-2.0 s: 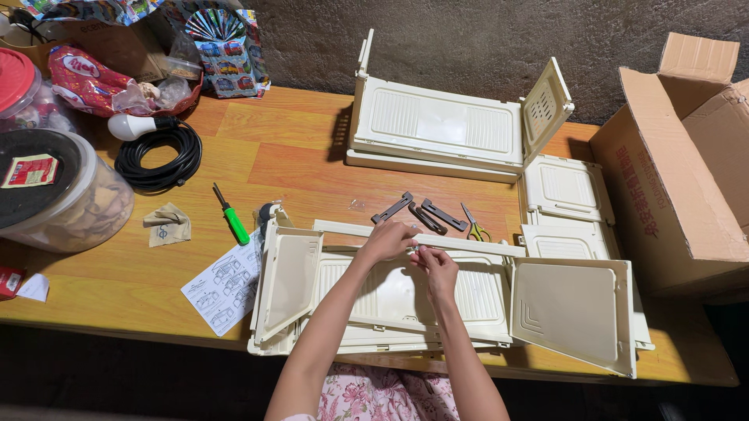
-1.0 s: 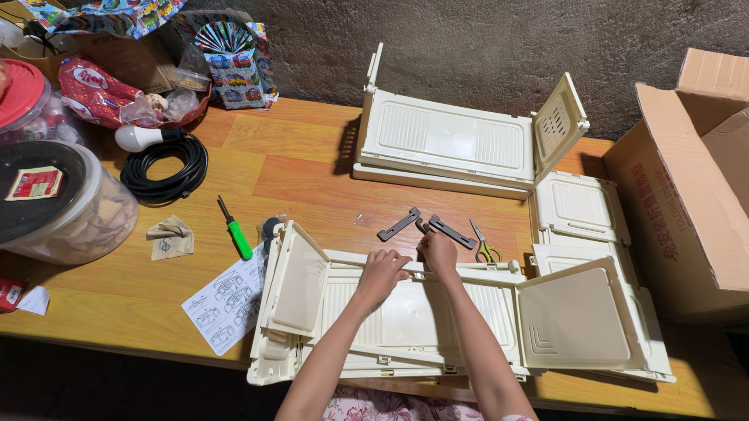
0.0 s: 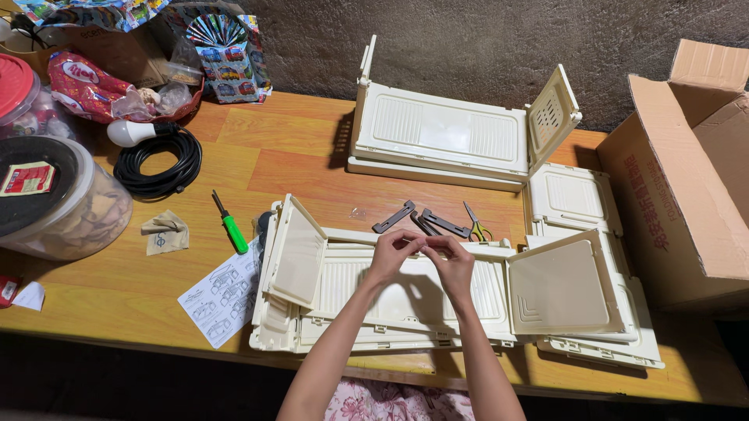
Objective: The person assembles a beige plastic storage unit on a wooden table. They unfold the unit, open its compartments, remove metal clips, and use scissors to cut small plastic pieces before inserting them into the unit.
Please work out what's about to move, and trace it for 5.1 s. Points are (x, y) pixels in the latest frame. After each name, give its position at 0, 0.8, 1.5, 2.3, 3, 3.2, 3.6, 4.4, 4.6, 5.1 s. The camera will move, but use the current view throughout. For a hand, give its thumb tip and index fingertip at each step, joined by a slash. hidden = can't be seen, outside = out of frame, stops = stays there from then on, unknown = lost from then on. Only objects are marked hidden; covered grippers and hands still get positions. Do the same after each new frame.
small metal clip: (423, 241) hidden hidden (428, 303) (429, 302) (424, 305) stops
left hand: (422, 241)/(423, 241) (399, 292)/(407, 299) (408, 320)/(410, 334) (412, 297)/(402, 312) (416, 306)/(408, 302) (418, 321)/(408, 307) (420, 320)/(409, 307) stops
right hand: (424, 248)/(428, 239) (422, 318)/(425, 314) (423, 327)/(426, 320) (432, 304)/(433, 299) (434, 303)/(431, 299) (432, 306)/(429, 302) stops

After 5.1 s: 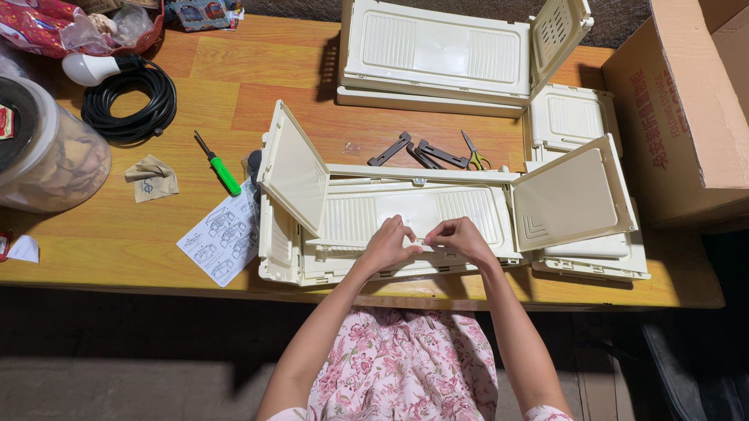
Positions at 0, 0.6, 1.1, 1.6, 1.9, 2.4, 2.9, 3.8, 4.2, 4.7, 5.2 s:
small metal clip: (421, 242) (420, 242) (419, 241) (418, 242) (419, 242) (416, 242) (413, 227) (422, 242) hidden hidden hidden
left hand: (421, 253)/(411, 242) (421, 254)/(410, 243) (421, 253)/(409, 243) (420, 256)/(409, 243) (417, 255)/(407, 243) (397, 212)/(406, 217) (393, 203)/(420, 213) (413, 262)/(411, 245) stops
right hand: (428, 242)/(430, 241) (427, 242)/(426, 244) (425, 241)/(425, 242) (426, 242)/(423, 242) (426, 241)/(420, 239) (423, 243)/(420, 238) (415, 229)/(414, 220) (428, 237)/(427, 235) (418, 246)/(419, 243) stops

